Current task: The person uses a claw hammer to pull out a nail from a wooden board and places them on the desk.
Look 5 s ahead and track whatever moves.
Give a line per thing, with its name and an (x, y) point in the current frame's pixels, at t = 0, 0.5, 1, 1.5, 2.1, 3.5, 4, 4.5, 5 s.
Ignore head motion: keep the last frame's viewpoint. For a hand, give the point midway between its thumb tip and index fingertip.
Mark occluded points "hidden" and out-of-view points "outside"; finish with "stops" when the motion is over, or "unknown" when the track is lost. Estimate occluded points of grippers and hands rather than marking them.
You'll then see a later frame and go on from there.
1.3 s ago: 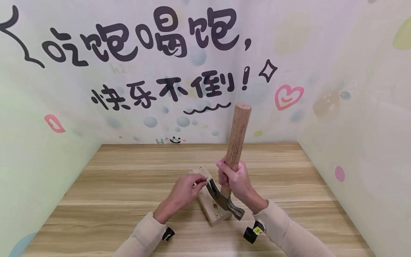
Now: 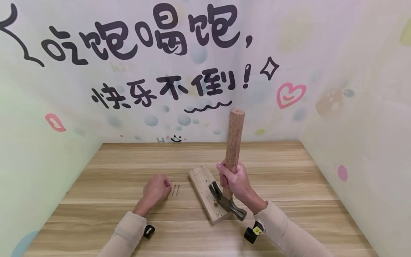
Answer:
claw hammer with wooden handle: (231, 167) (230, 167) (230, 168) (229, 168) (240, 165) (263, 171) (261, 174) (259, 176) (257, 178)
left hand: (169, 188) (172, 185) (188, 172) (197, 168) (201, 168) stops
right hand: (219, 170) (218, 171) (218, 171) (216, 169) (230, 161) (257, 159) (254, 161) (254, 166) (256, 169)

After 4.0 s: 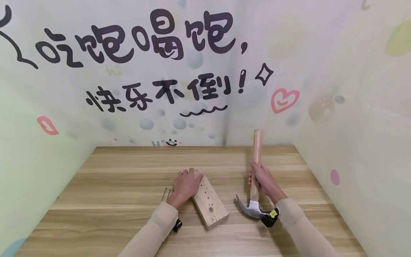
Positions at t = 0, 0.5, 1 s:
right hand: (250, 164) (249, 169) (251, 173)

